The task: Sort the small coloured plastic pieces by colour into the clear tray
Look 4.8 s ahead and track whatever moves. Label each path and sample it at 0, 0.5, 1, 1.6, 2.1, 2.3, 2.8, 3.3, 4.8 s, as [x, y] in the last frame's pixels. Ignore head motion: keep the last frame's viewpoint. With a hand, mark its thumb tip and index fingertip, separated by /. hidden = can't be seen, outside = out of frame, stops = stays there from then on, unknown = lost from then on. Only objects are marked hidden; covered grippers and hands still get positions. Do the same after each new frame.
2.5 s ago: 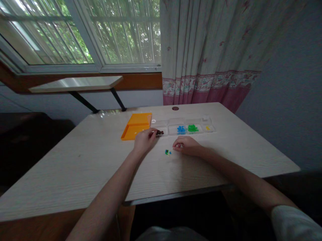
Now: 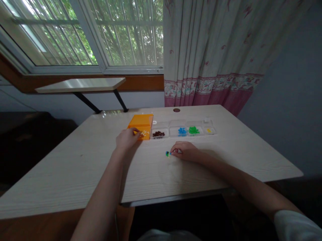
small blue plastic piece: [171, 153] [171, 142] [172, 143] [171, 143] [183, 131] [183, 131] hidden hidden hidden
small green plastic piece: [167, 153] hidden hidden hidden hidden hidden hidden hidden [179, 134]
left hand: [140, 132]/[138, 133] [170, 147]/[169, 144] [171, 145]/[170, 144] [170, 146]/[170, 144] [167, 154]/[166, 153] [166, 154]/[167, 154] [166, 155]/[168, 153] [168, 149]/[171, 147] [166, 151]/[167, 151]
right hand: [173, 154]/[171, 154] [174, 143]/[173, 143] [173, 144]/[172, 143] [173, 145]/[172, 144] [183, 133]/[181, 132] [183, 133]/[182, 132] [185, 130]/[184, 129] [181, 136]/[178, 135] [180, 136]/[179, 134]

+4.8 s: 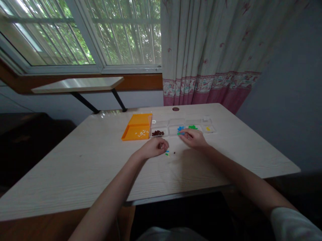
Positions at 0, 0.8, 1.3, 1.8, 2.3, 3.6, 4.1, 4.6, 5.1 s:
small green plastic piece: [179, 134] [188, 126] hidden hidden hidden hidden hidden hidden hidden
small blue plastic piece: [168, 151] [167, 152] [169, 146] [171, 145] [178, 135] hidden hidden hidden hidden
small green plastic piece: [167, 155] [167, 155] [167, 155] [167, 155] [167, 154] [168, 142] [172, 143] [183, 131] [182, 131]
left hand: [166, 150]/[168, 150] [164, 152]/[167, 152] [166, 147]/[169, 147] [169, 146]/[171, 145] [167, 153]/[167, 152] [168, 142]/[168, 144] [171, 143]/[171, 144] [168, 153]/[172, 153] [169, 154]/[170, 155]
right hand: [180, 136]/[179, 134] [190, 128]/[188, 125] [189, 129]/[186, 129] [173, 146]/[172, 145] [180, 136]/[178, 135] [178, 138]/[177, 137] [173, 146]/[172, 144] [183, 133]/[181, 132] [184, 133]/[181, 131]

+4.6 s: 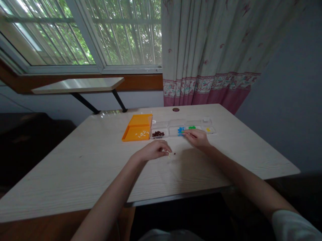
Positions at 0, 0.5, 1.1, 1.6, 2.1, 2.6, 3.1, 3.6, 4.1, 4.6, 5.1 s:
small white plastic piece: hidden hidden [170, 149] [167, 140] [171, 141] [173, 142] [183, 134] [185, 129] [183, 129] [145, 129] hidden
left hand: [169, 154]/[172, 154] [169, 155]/[171, 156] [169, 147]/[170, 149] [165, 139]/[167, 140] [170, 143]/[170, 144] [170, 144]/[170, 144] [164, 154]/[168, 154] [165, 155]/[168, 154] [165, 155]/[168, 156] [163, 156]/[167, 158] [166, 141]/[167, 142]
right hand: [183, 134]/[182, 133] [184, 134]/[182, 133] [188, 132]/[185, 130] [197, 126]/[195, 124] [172, 146]/[171, 143] [175, 143]/[173, 142] [183, 134]/[181, 132] [185, 130]/[185, 129] [183, 130]/[183, 129] [145, 130]/[146, 128] [171, 141]/[169, 139]

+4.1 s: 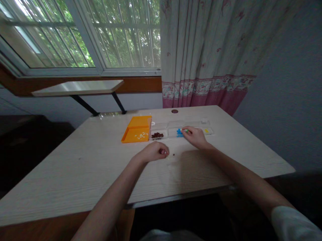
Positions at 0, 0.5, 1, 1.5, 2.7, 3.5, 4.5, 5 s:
small dark brown plastic piece: [174, 155] [174, 155] [174, 155] [174, 155] [174, 155] [174, 153] [171, 142] [168, 137]
small white plastic piece: [182, 130] [145, 130] hidden hidden hidden hidden hidden hidden
left hand: [165, 156]/[168, 156] [163, 156]/[166, 158] [166, 142]/[167, 143] [169, 142]/[169, 142] [167, 140]/[168, 140] [139, 134]/[138, 135] [171, 144]/[170, 144] [167, 138]/[167, 138]
right hand: [183, 131]/[182, 130] [145, 131]/[146, 129] [170, 142]/[169, 140] [171, 143]/[170, 141] [174, 146]/[173, 146] [175, 153]/[174, 153] [173, 144]/[171, 143] [172, 155]/[170, 154]

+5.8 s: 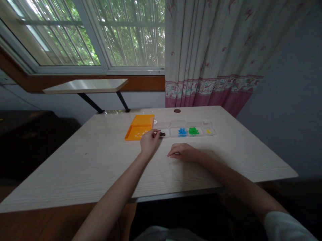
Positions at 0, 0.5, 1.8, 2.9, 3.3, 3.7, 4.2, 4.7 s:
orange plastic case with hinged lid: [140, 127] [140, 127] [140, 127] [140, 127] [140, 127] [136, 130] [135, 129] [132, 131]
left hand: [160, 133]/[159, 133] [167, 141]/[168, 141] [167, 136]/[166, 134] [132, 131]/[131, 131] [128, 136]/[127, 136] [124, 135]/[123, 135] [132, 124]/[132, 124] [124, 127]/[125, 125]
right hand: [172, 157]/[168, 158] [172, 146]/[170, 145] [176, 144]/[174, 144] [176, 146]/[173, 145] [163, 156]/[160, 154] [149, 148]/[143, 146] [148, 144]/[144, 142] [151, 144]/[150, 134]

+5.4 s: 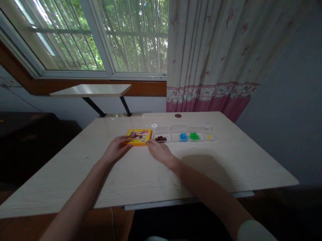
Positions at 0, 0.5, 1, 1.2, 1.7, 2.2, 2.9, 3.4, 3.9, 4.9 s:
left hand: [132, 145]/[132, 141] [133, 145]/[133, 140] [151, 128]/[152, 121] [154, 136]/[156, 128] [155, 149]/[157, 138] [151, 143]/[153, 137] [151, 144]/[152, 138] [163, 125]/[168, 120] [164, 141]/[171, 135] [167, 145]/[171, 138]
right hand: [151, 147]/[146, 142] [150, 147]/[146, 140] [169, 125]/[164, 122] [167, 131]/[164, 129] [169, 145]/[165, 139] [170, 144]/[163, 140] [171, 140]/[166, 135] [183, 124]/[180, 120] [183, 139]/[181, 135] [183, 140]/[180, 137]

